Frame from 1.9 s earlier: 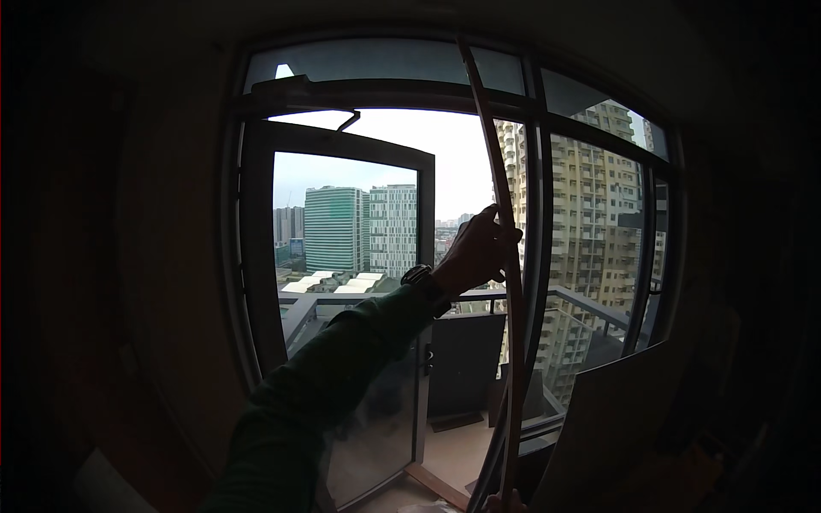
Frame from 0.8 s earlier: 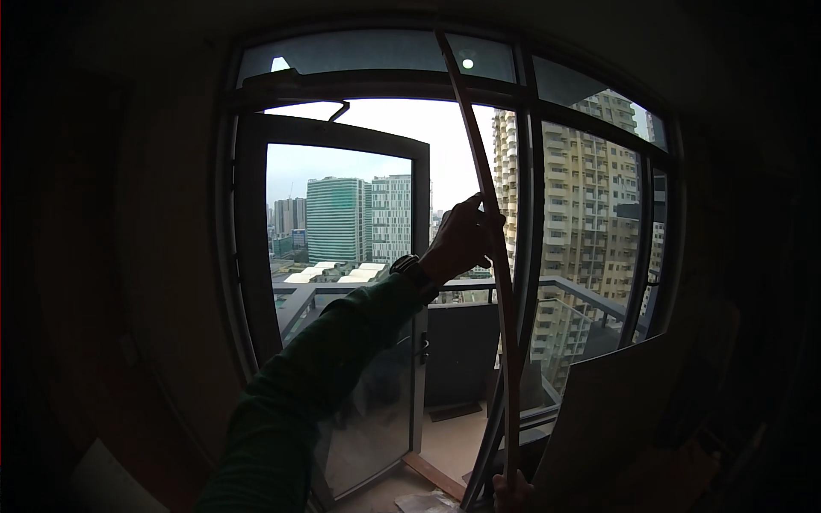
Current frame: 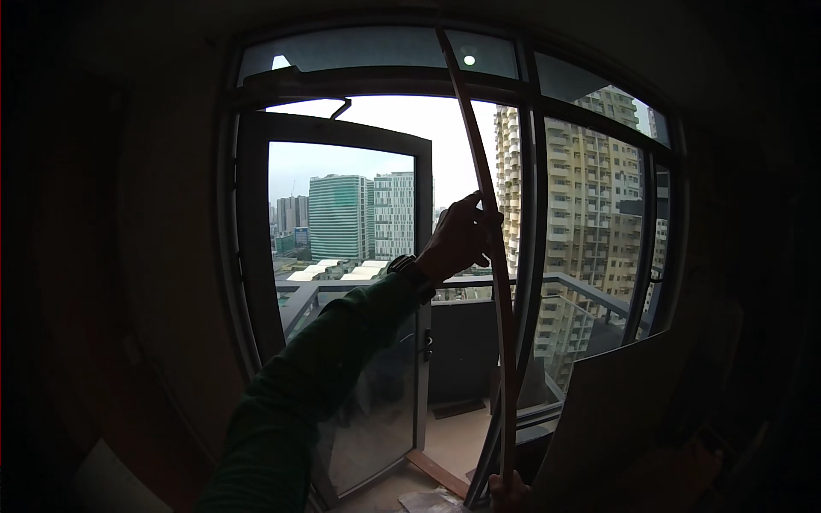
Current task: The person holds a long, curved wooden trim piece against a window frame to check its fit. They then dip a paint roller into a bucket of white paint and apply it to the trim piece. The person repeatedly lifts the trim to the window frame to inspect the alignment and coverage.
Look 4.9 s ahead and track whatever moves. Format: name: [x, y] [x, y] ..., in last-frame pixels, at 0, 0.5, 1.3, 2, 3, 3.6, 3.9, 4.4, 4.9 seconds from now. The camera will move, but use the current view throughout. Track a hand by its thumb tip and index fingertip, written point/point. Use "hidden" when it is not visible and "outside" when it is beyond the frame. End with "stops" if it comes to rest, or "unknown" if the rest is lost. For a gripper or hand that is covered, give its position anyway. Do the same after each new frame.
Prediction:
paint roller on long wooden pole: [499, 263] [495, 262] [475, 261] [448, 262] [410, 261] [391, 262] [383, 262] [367, 261] [353, 262]
left hand: [499, 218]/[494, 196] [497, 221]/[492, 199] [474, 221]/[468, 196] [446, 221]/[445, 193] [407, 221]/[409, 197] [385, 222]/[388, 195] [377, 225]/[378, 194] [361, 219]/[366, 193] [347, 217]/[355, 194]
right hand: [495, 479]/[496, 481] [491, 480]/[492, 479] [478, 486]/[480, 488] [447, 487]/[452, 488] [417, 492]/[424, 497] [399, 492]/[408, 497] [390, 495]/[402, 497] [377, 494]/[389, 495] [363, 492]/[378, 494]

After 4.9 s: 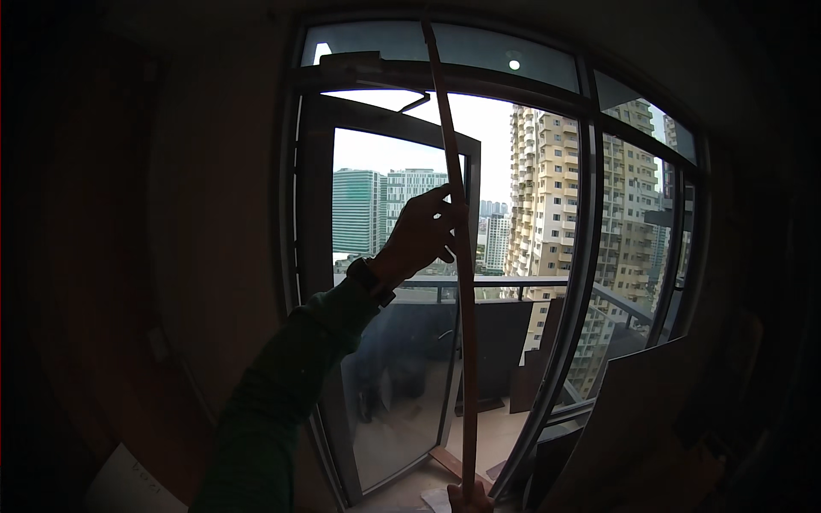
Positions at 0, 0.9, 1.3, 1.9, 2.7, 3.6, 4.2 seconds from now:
paint roller on long wooden pole: [464, 259] [439, 260] [426, 240] [384, 238] [379, 238] [376, 244] [357, 246]
left hand: [465, 214]/[463, 191] [438, 220]/[437, 195] [420, 278]/[409, 252] outside outside outside outside
right hand: [450, 490]/[460, 490] [424, 472]/[434, 474] [420, 356]/[419, 363] [376, 335]/[379, 346] [367, 334]/[376, 346] [363, 334]/[371, 347] [346, 328]/[356, 342]

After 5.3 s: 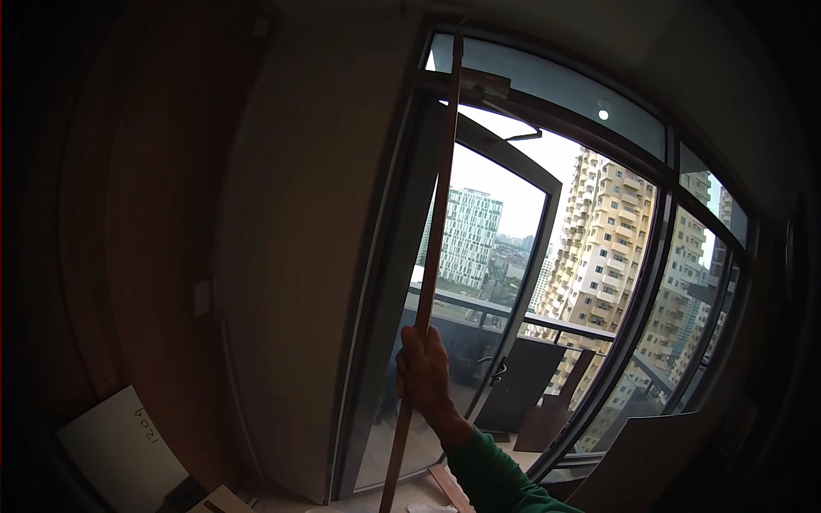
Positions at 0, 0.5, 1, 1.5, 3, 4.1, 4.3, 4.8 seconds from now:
paint roller on long wooden pole: [432, 256] [418, 257] [406, 258] [414, 262] [161, 274] [140, 266] [156, 275] [184, 290]
left hand: outside outside outside outside [163, 454]/[165, 463] [127, 419]/[129, 430] [143, 432]/[145, 442] [173, 456]/[173, 468]
right hand: [407, 329]/[408, 343] [392, 322]/[397, 336] [381, 318]/[387, 333] [382, 347]/[389, 360] [156, 232]/[174, 227] [147, 209]/[164, 208] [158, 227]/[176, 220] [179, 244]/[195, 242]

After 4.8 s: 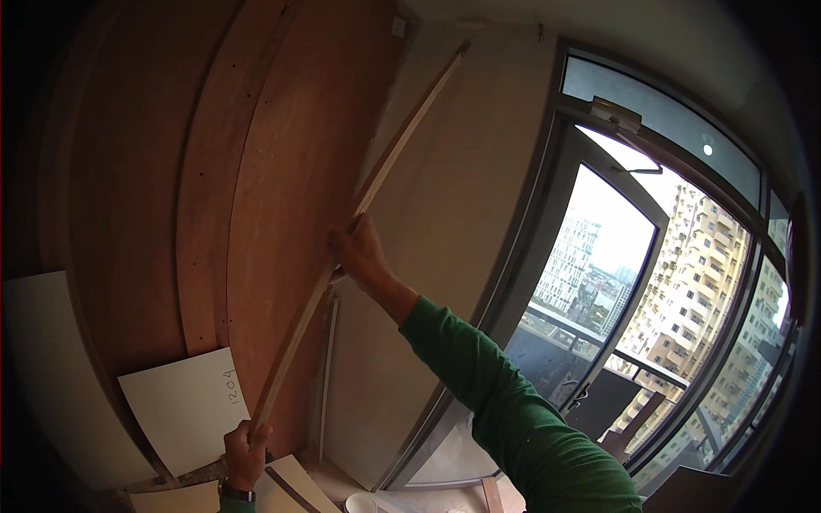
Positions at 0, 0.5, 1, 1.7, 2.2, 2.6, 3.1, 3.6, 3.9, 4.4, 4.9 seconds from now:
paint roller on long wooden pole: [328, 272] [368, 292] [399, 304] [410, 295] [419, 300] [466, 319] [548, 397] [551, 471] [574, 497] outside hidden
left hand: [269, 426]/[261, 436] [307, 457]/[297, 459] [339, 474]/[321, 456] [343, 470]/[327, 458] [349, 508]/[341, 511] outside outside outside outside outside outside
right hand: [331, 227]/[345, 227] [369, 248]/[384, 253] [402, 261]/[412, 266] [414, 256]/[422, 262] [398, 321]/[412, 320] [442, 353]/[448, 351] [513, 436]/[511, 443] outside outside outside unknown

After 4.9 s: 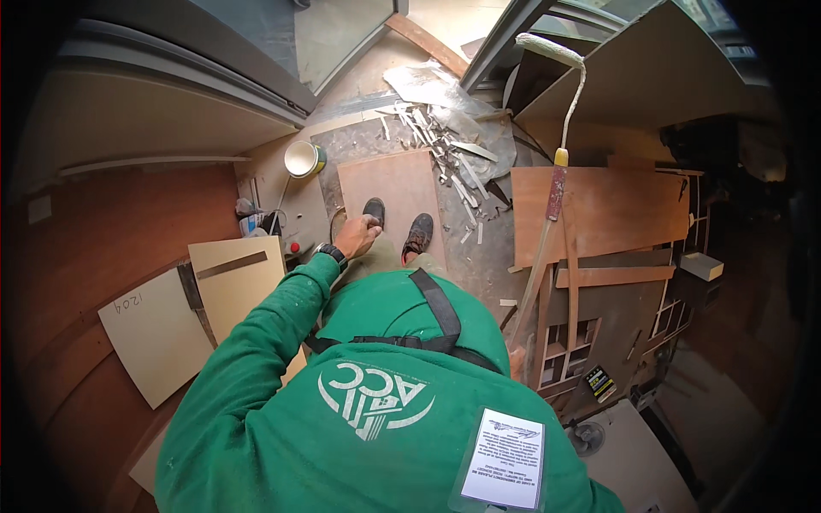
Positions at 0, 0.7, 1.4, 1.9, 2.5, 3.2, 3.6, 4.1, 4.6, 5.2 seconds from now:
paint roller on long wooden pole: [532, 289] [492, 260] [506, 240] [484, 253] [492, 255] [567, 223] [497, 227] [412, 229] [417, 293] [513, 289]
green and yellow paint bucket: [304, 159] [304, 159] [303, 163] [301, 157] [387, 131] [521, 152] [525, 164] [486, 207] [501, 252] [614, 243]
left hand: [380, 227]/[376, 225] [330, 192]/[332, 195] [304, 176]/[311, 178] [299, 149]/[302, 153] [384, 141]/[376, 142] [515, 160]/[505, 152] [514, 176]/[511, 167] [472, 212]/[474, 204] [506, 257]/[502, 245] [610, 251]/[606, 241]
right hand: [498, 340]/[500, 346] [498, 338]/[506, 348] [488, 311]/[496, 319] [464, 320]/[469, 331] [477, 309]/[487, 316] [535, 221]/[526, 221] [458, 188]/[447, 188] [384, 177]/[369, 175] [376, 245]/[367, 243] [469, 252]/[459, 256]

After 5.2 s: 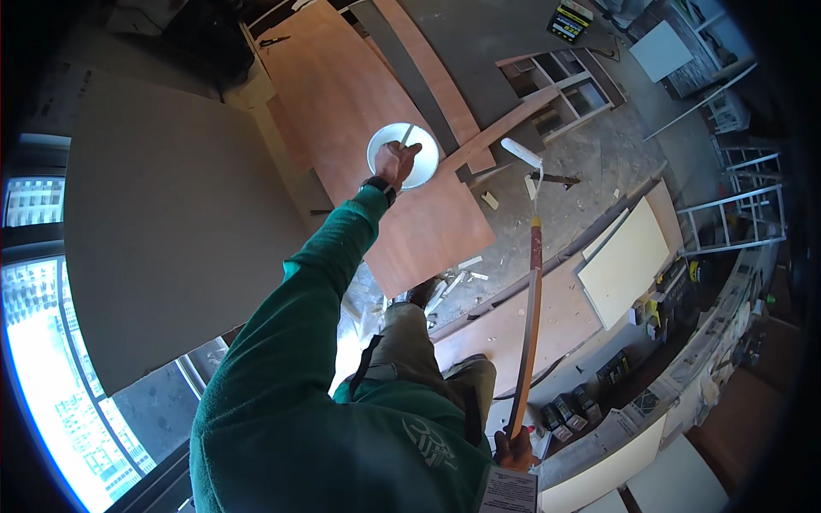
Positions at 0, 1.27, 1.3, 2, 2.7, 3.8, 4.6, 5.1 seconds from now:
paint roller on long wooden pole: [532, 321] [536, 259] [533, 256] [515, 264] [523, 268] [492, 188] [488, 172] [491, 174]
green and yellow paint bucket: [404, 154] [367, 124] stops
left hand: [418, 146]/[407, 154] [444, 264]/[453, 265] [453, 268]/[463, 268] [492, 221]/[499, 226] [492, 213]/[501, 216] [440, 140]/[455, 148] [437, 129]/[456, 140] [439, 133]/[459, 144]
right hand: [502, 435]/[508, 433] [550, 392]/[561, 385] [551, 388]/[561, 380] [602, 434]/[611, 425] [619, 449]/[631, 417] [666, 366]/[635, 299] [731, 392]/[697, 287] [729, 391]/[700, 292]

